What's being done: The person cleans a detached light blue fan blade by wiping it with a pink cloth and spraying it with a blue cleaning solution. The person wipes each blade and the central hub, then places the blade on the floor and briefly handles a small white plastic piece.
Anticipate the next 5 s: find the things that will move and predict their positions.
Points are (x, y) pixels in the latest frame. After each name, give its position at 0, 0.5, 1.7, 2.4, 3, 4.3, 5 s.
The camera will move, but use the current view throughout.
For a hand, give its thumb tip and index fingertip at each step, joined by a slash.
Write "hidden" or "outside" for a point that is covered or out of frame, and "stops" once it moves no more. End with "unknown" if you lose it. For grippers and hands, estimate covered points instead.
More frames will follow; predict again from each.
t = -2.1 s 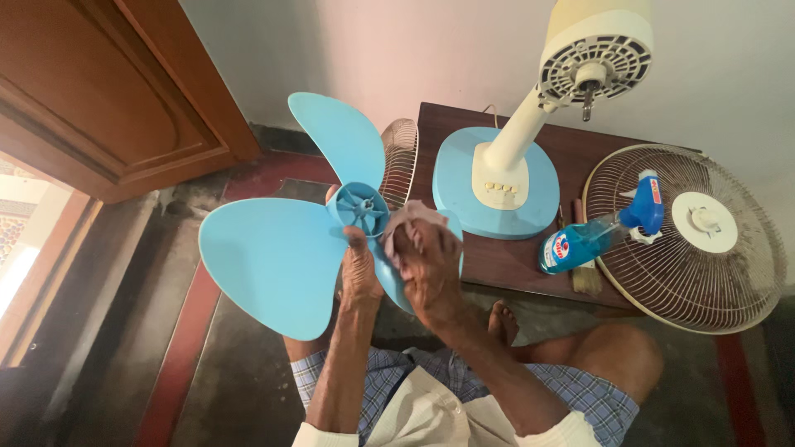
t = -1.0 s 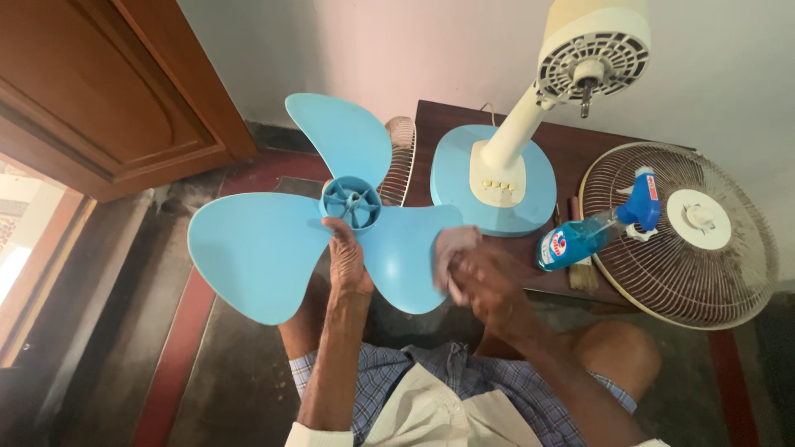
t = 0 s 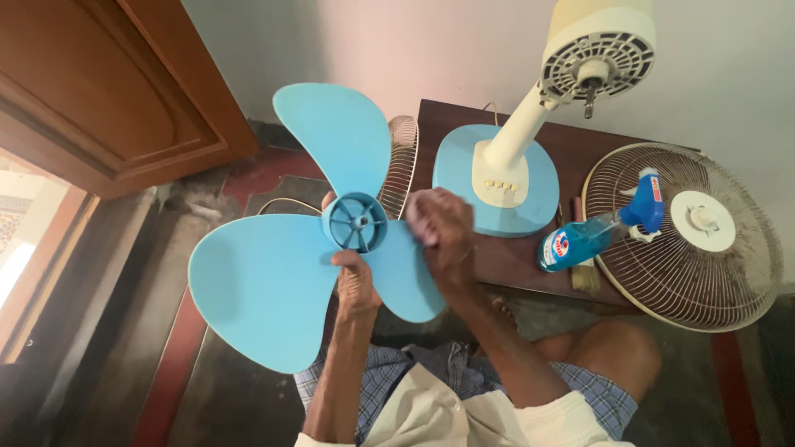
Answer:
light blue fan blade: (356, 222) (339, 223) (353, 218) (341, 211) (356, 219) (359, 214) (365, 217)
pink cloth: (425, 216) (432, 220) (403, 240) (442, 299) (443, 215) (402, 282) (436, 260)
left hand: (334, 265)/(335, 196) (313, 262)/(321, 189) (337, 251)/(340, 210) (326, 228)/(321, 191) (339, 250)/(334, 202) (347, 236)/(377, 223) (347, 248)/(352, 217)
right hand: (421, 225)/(409, 204) (434, 230)/(424, 202) (399, 272)/(403, 232) (443, 310)/(431, 292) (420, 221)/(424, 210) (405, 293)/(404, 295) (445, 289)/(434, 258)

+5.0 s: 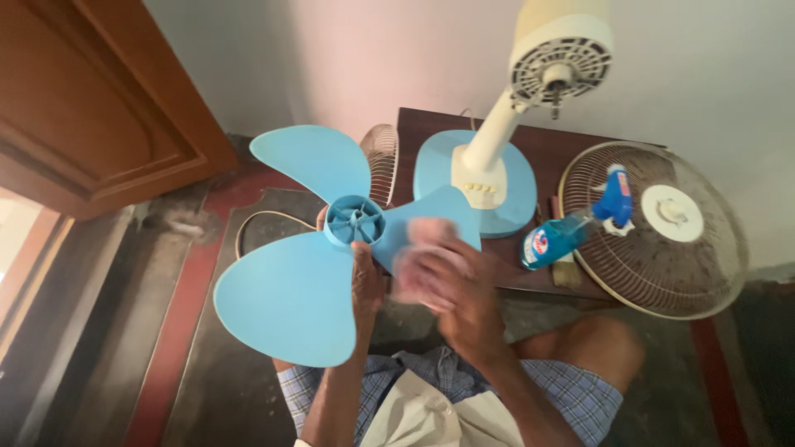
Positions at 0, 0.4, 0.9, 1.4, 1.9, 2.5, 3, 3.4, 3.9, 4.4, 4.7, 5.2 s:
light blue fan blade: (355, 221) (352, 230) (362, 238) (359, 234) (363, 230) (342, 220) (321, 209) (340, 209) (314, 201) (311, 195) (307, 195) (291, 199)
pink cloth: (425, 262) (423, 305) (433, 250) (486, 224) (476, 287) (448, 301) (513, 250) (487, 256) stops
blue spray bottle: (573, 230) (573, 230) (573, 230) (573, 230) (573, 230) (573, 230) (573, 230) (586, 242) (538, 257) (449, 288) (437, 288) (461, 274)
left hand: (337, 252)/(342, 221) (342, 248)/(345, 220) (342, 262)/(370, 243) (308, 226)/(378, 233) (306, 264)/(339, 225) (347, 234)/(330, 208) (326, 228)/(304, 196) (336, 224)/(315, 195) (304, 220)/(287, 184) (295, 211)/(283, 174) (291, 213)/(281, 174) (268, 216)/(264, 182)
right hand: (434, 290)/(422, 260) (441, 317)/(426, 295) (431, 275)/(426, 258) (494, 192)/(478, 188) (470, 261)/(482, 235) (450, 273)/(448, 267) (502, 250)/(546, 245) (580, 205)/(608, 188) (507, 253)/(509, 228) (401, 285)/(414, 263) (384, 285)/(409, 269) (419, 248)/(432, 244)

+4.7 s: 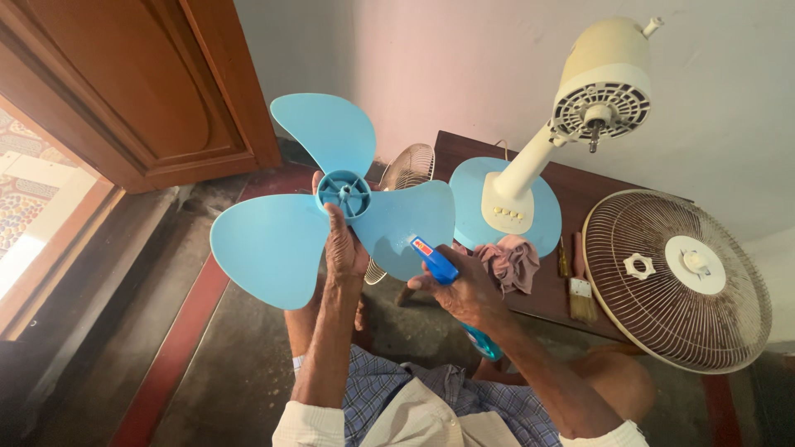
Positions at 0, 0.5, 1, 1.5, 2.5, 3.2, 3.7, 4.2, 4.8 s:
light blue fan blade: (343, 195) (327, 198) (331, 197) (335, 197) (323, 202) (313, 200) (308, 206) stops
pink cloth: (504, 264) (504, 264) (504, 264) (504, 264) (504, 264) (504, 264) (484, 271) (485, 272) (479, 270)
blue spray bottle: (456, 293) (479, 283) (459, 310) (481, 309) (593, 276) (591, 267) stops
left hand: (329, 209)/(320, 175) (307, 210)/(303, 180) (315, 202)/(309, 181) (318, 202)/(314, 181) (302, 205)/(321, 185) (295, 207)/(318, 186) (289, 207)/(311, 190) (285, 215)/(307, 198) (291, 212)/(313, 197)
right hand: (407, 285)/(430, 273) (442, 255)/(453, 253) (415, 297)/(437, 287) (434, 296)/(452, 286) (600, 241)/(610, 231) (519, 287)/(519, 282) (501, 258)/(504, 251) (503, 241)/(504, 227) (504, 253)/(504, 235)

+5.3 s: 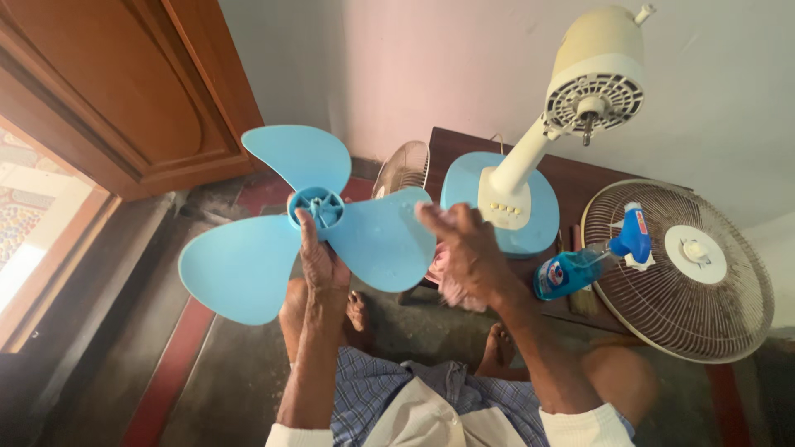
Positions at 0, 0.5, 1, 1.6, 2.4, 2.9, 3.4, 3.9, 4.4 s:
light blue fan blade: (316, 210) (332, 214) (336, 221) (351, 221) (341, 224) (333, 220) (330, 220) (334, 218) (357, 233)
pink cloth: (450, 273) (440, 269) (430, 241) (441, 244) (444, 253) (459, 264) (457, 279) (457, 269) (460, 251)
left hand: (298, 214)/(320, 198) (311, 223)/(315, 197) (332, 223)/(321, 202) (339, 224)/(338, 205) (321, 226)/(346, 218) (310, 217)/(339, 209) (311, 217)/(334, 208) (320, 219)/(334, 205) (337, 237)/(337, 211)
right hand: (435, 261)/(425, 219) (429, 258)/(417, 217) (417, 241)/(400, 215) (419, 251)/(399, 224) (455, 271)/(431, 239) (465, 270)/(439, 238) (445, 315)/(431, 276) (438, 294)/(416, 271) (439, 266)/(421, 230)

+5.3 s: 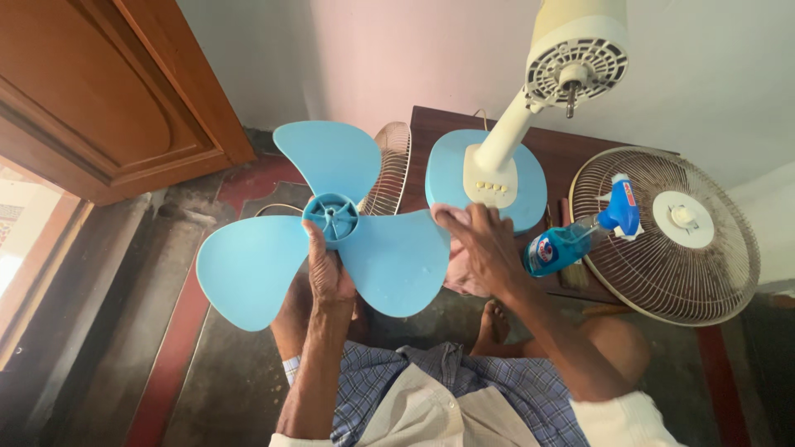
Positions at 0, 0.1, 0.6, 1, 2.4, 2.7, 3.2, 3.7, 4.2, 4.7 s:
light blue fan blade: (330, 219) (330, 215) (331, 215) (358, 218) (329, 221) (334, 219) (347, 227) stops
pink cloth: (458, 255) (455, 253) (443, 278) (431, 264) (441, 268) (441, 267) (433, 244) (433, 249) (438, 262) (433, 256)
left hand: (308, 226)/(329, 205) (304, 224)/(331, 206) (319, 225)/(308, 203) (353, 237)/(353, 211) (303, 232)/(311, 202) (311, 233)/(310, 204) (326, 242)/(322, 209) (331, 239)/(327, 207) stops
right hand: (453, 267)/(436, 222) (457, 265)/(435, 239) (427, 307)/(421, 265) (414, 291)/(399, 257) (432, 296)/(403, 273) (426, 286)/(397, 262) (417, 274)/(394, 244) (409, 270)/(385, 248) (397, 278)/(364, 263) (416, 271)/(380, 250)

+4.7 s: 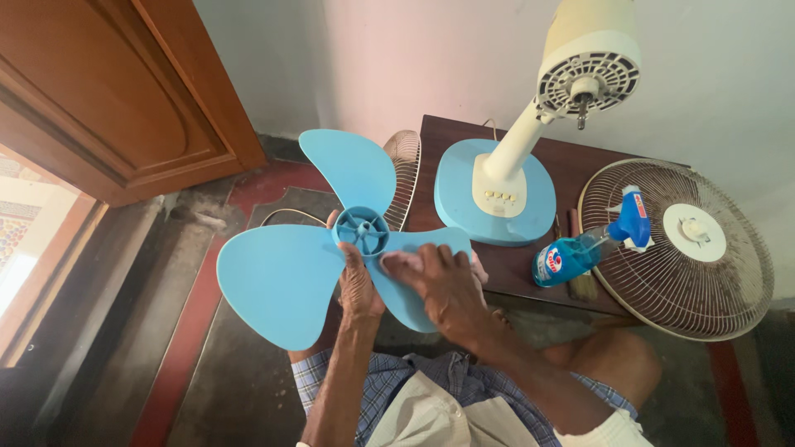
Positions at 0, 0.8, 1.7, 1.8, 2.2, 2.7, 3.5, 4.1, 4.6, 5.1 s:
light blue fan blade: (361, 232) (364, 222) (342, 212) (342, 215) (347, 216) (337, 222) (342, 228) (333, 219) (326, 219) (325, 220)
pink cloth: (441, 267) (442, 271) (459, 282) (470, 265) (470, 267) (442, 250) (441, 255) (470, 278) (437, 322) (441, 308)
left hand: (343, 247)/(338, 214) (340, 236)/(339, 203) (311, 229)/(329, 198) (310, 235)/(320, 198) (322, 243)/(322, 200) (315, 248)/(317, 201) (315, 252)/(315, 206) (300, 244)/(317, 205) (298, 237)/(320, 203) (294, 240)/(321, 206)
right hand: (423, 281)/(388, 259) (415, 293)/(389, 272) (461, 296)/(430, 257) (462, 276)/(437, 235) (434, 281)/(419, 228) (439, 263)/(408, 224) (429, 282)/(397, 238) (481, 270)/(457, 228) (434, 331)/(420, 289) (445, 340)/(430, 296)

